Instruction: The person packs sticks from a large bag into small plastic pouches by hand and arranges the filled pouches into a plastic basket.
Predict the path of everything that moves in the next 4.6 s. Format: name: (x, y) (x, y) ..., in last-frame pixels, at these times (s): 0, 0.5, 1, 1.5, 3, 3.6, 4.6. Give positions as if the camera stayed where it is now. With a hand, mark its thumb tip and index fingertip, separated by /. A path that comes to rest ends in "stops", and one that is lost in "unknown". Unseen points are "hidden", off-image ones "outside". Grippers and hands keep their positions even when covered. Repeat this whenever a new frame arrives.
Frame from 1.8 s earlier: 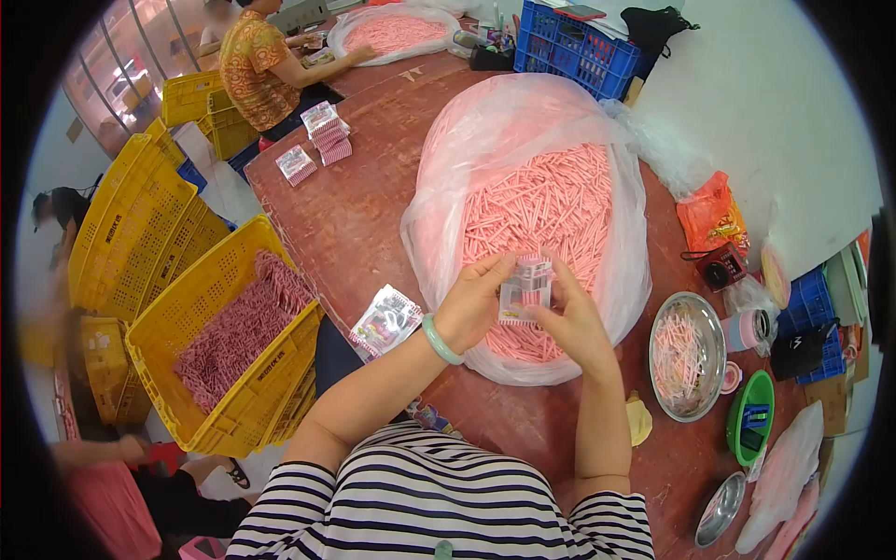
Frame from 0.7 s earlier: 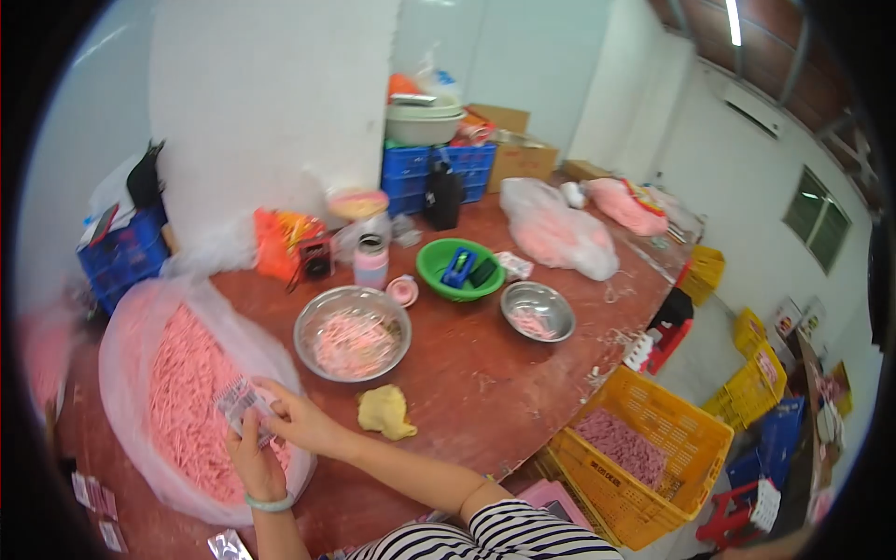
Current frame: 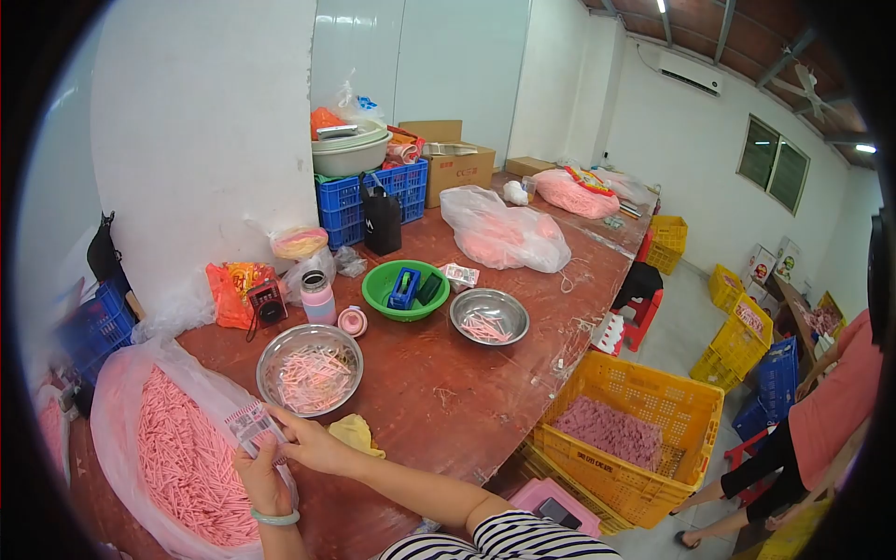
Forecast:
small printed plastic pouch: (256, 430) (261, 430) (233, 479) (191, 513) (226, 542) (229, 529) (213, 524)
left hand: (267, 435)/(263, 425) (275, 439)/(268, 423) (209, 473)/(216, 463) (185, 519)/(184, 505) (211, 544)/(220, 538) (212, 527)/(223, 522) (201, 526)/(206, 515)
right hand: (282, 450)/(267, 401) (282, 449)/(268, 400) (251, 479)/(231, 443) (202, 514)/(167, 483) (193, 494)/(190, 493) (204, 504)/(198, 502) (202, 506)/(184, 500)

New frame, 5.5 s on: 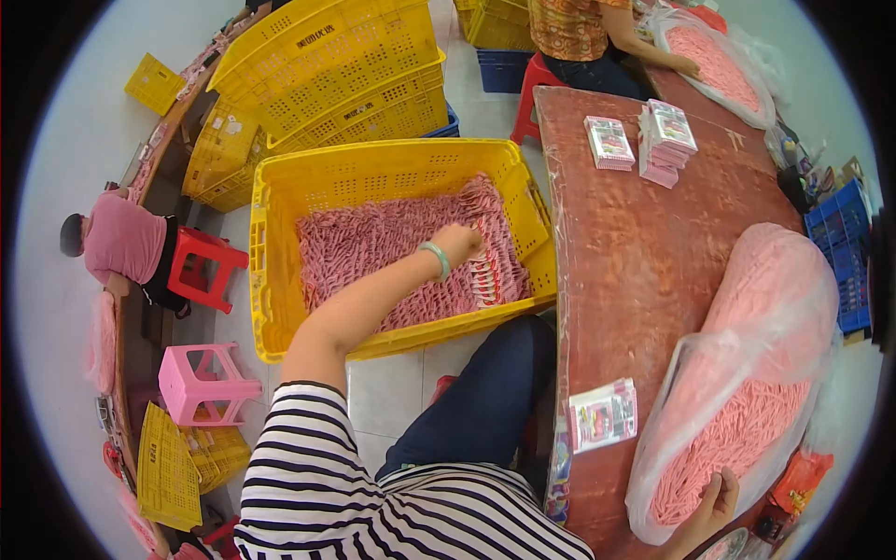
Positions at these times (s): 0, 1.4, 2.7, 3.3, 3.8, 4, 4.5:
small printed plastic pouch: (603, 416) (603, 416) (603, 416) (603, 416) (606, 416) (611, 417) (630, 427)
left hand: (481, 250)/(476, 248) (488, 224)/(484, 222) (610, 408)/(616, 393) (616, 415)/(615, 396) (606, 405)/(605, 399) (615, 407)/(619, 399) (642, 419)/(640, 420)
right hand: (718, 476)/(724, 468) (726, 473)/(730, 469) (690, 487)/(704, 477) (684, 485)/(705, 472) (687, 487)/(709, 474) (681, 482)/(701, 470) (684, 494)/(699, 475)

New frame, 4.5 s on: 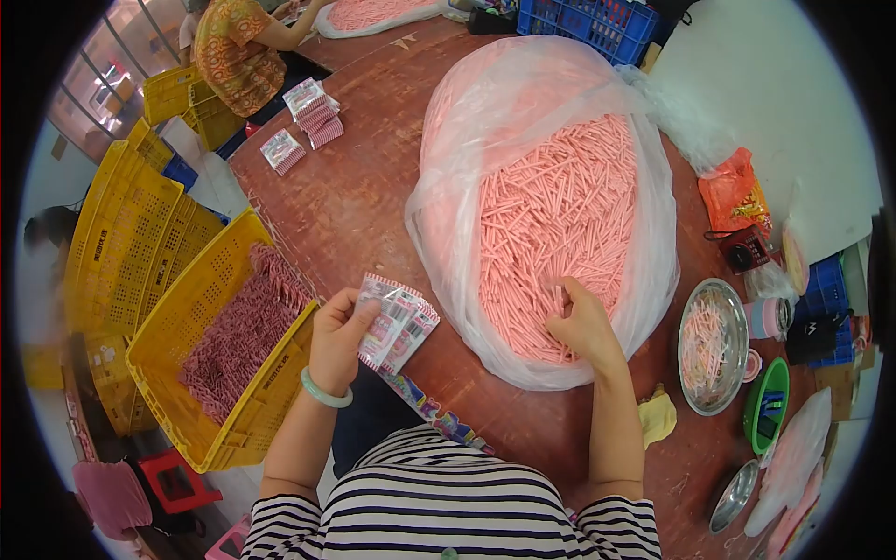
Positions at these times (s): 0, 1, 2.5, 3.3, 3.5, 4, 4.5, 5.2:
small printed plastic pouch: (384, 316) (466, 355) (512, 368) (503, 358) (507, 363) (530, 360) (542, 350) (567, 336)
bunch of pink sticks: hidden (572, 318) (581, 318) (569, 314) (581, 320) (632, 315) (602, 320) hidden
left hand: (375, 303)/(377, 305) (466, 342)/(470, 338) (518, 356)/(516, 352) (507, 353)/(507, 345) (511, 358)/(513, 350) (524, 355)/(528, 352) (538, 343)/(549, 333) (571, 324)/(580, 332)
right hand: (552, 320)/(553, 291) (562, 328)/(561, 318) (571, 331)/(577, 310) (560, 327)/(559, 305) (572, 329)/(573, 319) (607, 316)/(614, 308) (580, 334)/(584, 316) (581, 347)/(599, 276)

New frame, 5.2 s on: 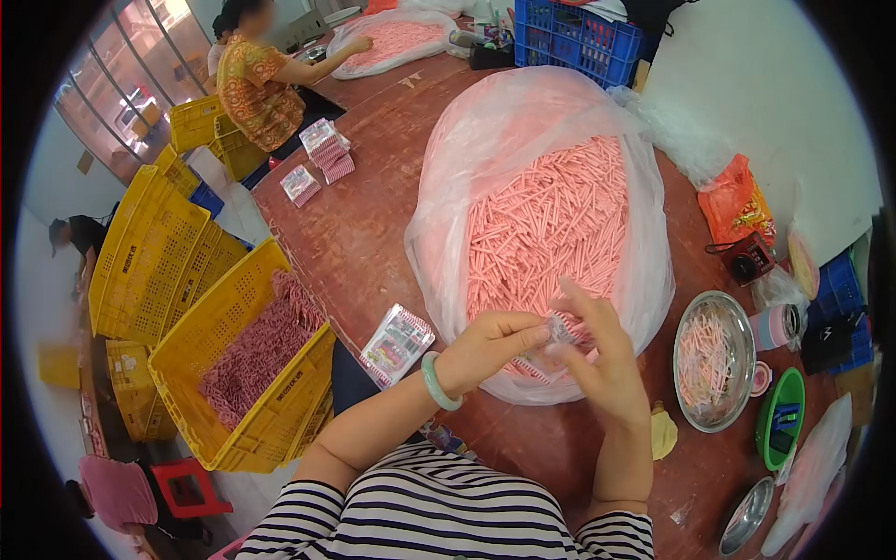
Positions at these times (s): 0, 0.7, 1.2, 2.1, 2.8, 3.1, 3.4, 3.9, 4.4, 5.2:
small printed plastic pouch: (543, 349) (520, 358) hidden hidden hidden hidden hidden hidden hidden hidden
small printed plastic pouch: (398, 344) (398, 344) (398, 344) (398, 344) (398, 344) (398, 344) (398, 344) (401, 342) (385, 342) (455, 362)
left hand: (543, 336)/(554, 344) (510, 360)/(523, 345) (261, 294)/(262, 296) (258, 273)/(254, 272) (366, 330)/(366, 321) (388, 335)/(382, 320) (398, 339)/(387, 315) (387, 335)/(380, 326) (369, 328)/(372, 323) (451, 352)/(453, 344)
right hand: (551, 356)/(565, 288) (540, 357)/(545, 298) (559, 321)/(570, 280) (530, 322)/(531, 311) (588, 323)/(581, 307) (569, 318)/(560, 312) (568, 327)/(559, 318) (563, 326)/(559, 322) (570, 323)/(565, 318) (543, 321)/(543, 314)

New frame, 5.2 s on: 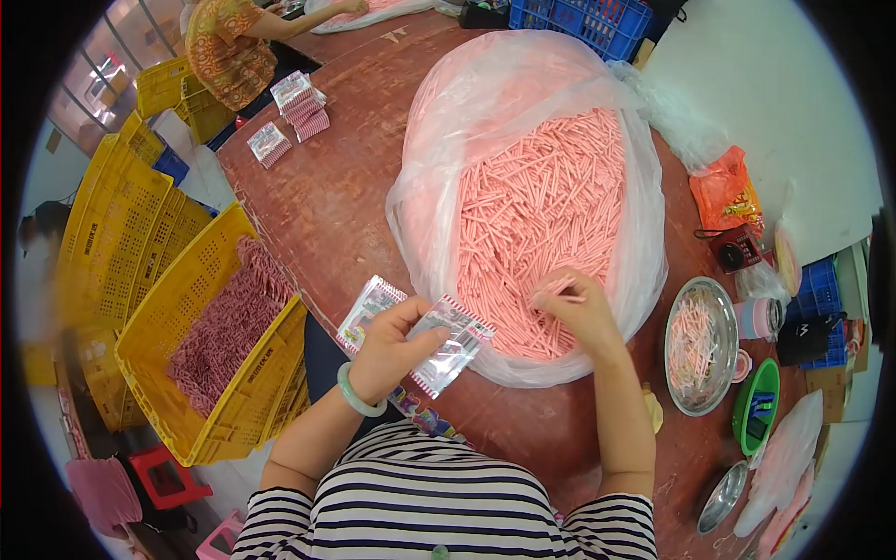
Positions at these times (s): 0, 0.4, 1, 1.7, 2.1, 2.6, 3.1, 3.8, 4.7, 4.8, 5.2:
small printed plastic pouch: (447, 344) (482, 351) (506, 344) (551, 322) (511, 355) (218, 256) hidden hidden hidden hidden hidden
small printed plastic pouch: (372, 314) (372, 314) (372, 314) (372, 314) (372, 314) (372, 314) (372, 314) (372, 314) (380, 320) (375, 319) (443, 351)
bunch of pink sticks: (559, 293) (570, 290) (572, 309) hidden hidden hidden hidden hidden hidden hidden hidden
left hand: (445, 335)/(447, 326) (478, 336)/(481, 332) (500, 336)/(502, 329) (542, 321)/(551, 306) (515, 338)/(524, 329) (209, 253)/(208, 249) (248, 267)/(249, 267) (209, 242)/(211, 239) (361, 304)/(361, 299) (354, 302)/(355, 294) (442, 330)/(444, 325)
right hand: (541, 300)/(541, 292) (559, 298)/(560, 286) (559, 320)/(562, 304) (570, 316)/(576, 265) (534, 345)/(529, 302) (550, 278)/(548, 255) (562, 277)/(573, 262) (569, 292)/(562, 281) (574, 300)/(570, 285) (572, 300)/(572, 284) (540, 306)/(541, 299)

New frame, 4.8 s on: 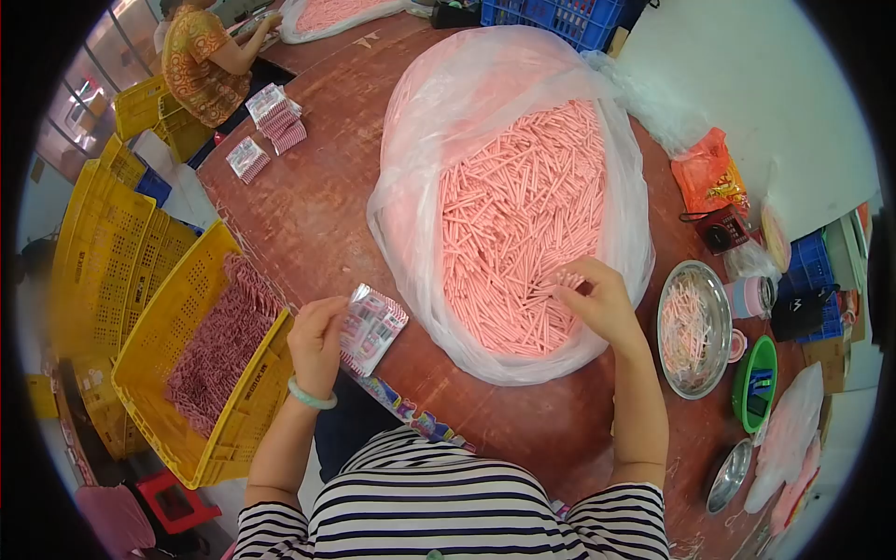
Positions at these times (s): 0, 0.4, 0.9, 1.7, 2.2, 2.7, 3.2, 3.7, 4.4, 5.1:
small printed plastic pouch: (364, 328) (434, 355) (499, 357) (509, 351) (531, 327) (518, 322) (237, 282) hidden hidden hidden
bunch of pink sticks: (564, 281) (542, 295) (570, 305) (556, 312) hidden hidden hidden hidden hidden hidden
left hand: (342, 313)/(343, 304) (431, 334)/(433, 329) (492, 349)/(490, 345) (505, 337)/(507, 332) (520, 316)/(526, 310) (507, 309)/(521, 303) (220, 288)/(223, 274) (230, 279)/(232, 281) (200, 269)/(198, 270) (360, 322)/(343, 309)
right hand: (559, 294)/(559, 278) (528, 303)/(529, 295) (550, 318)/(551, 302) (537, 328)/(539, 313) (536, 346)/(558, 246) (555, 318)/(562, 241) (464, 288)/(465, 215) (524, 271)/(531, 244) (560, 284)/(553, 272) (554, 291)/(550, 287)

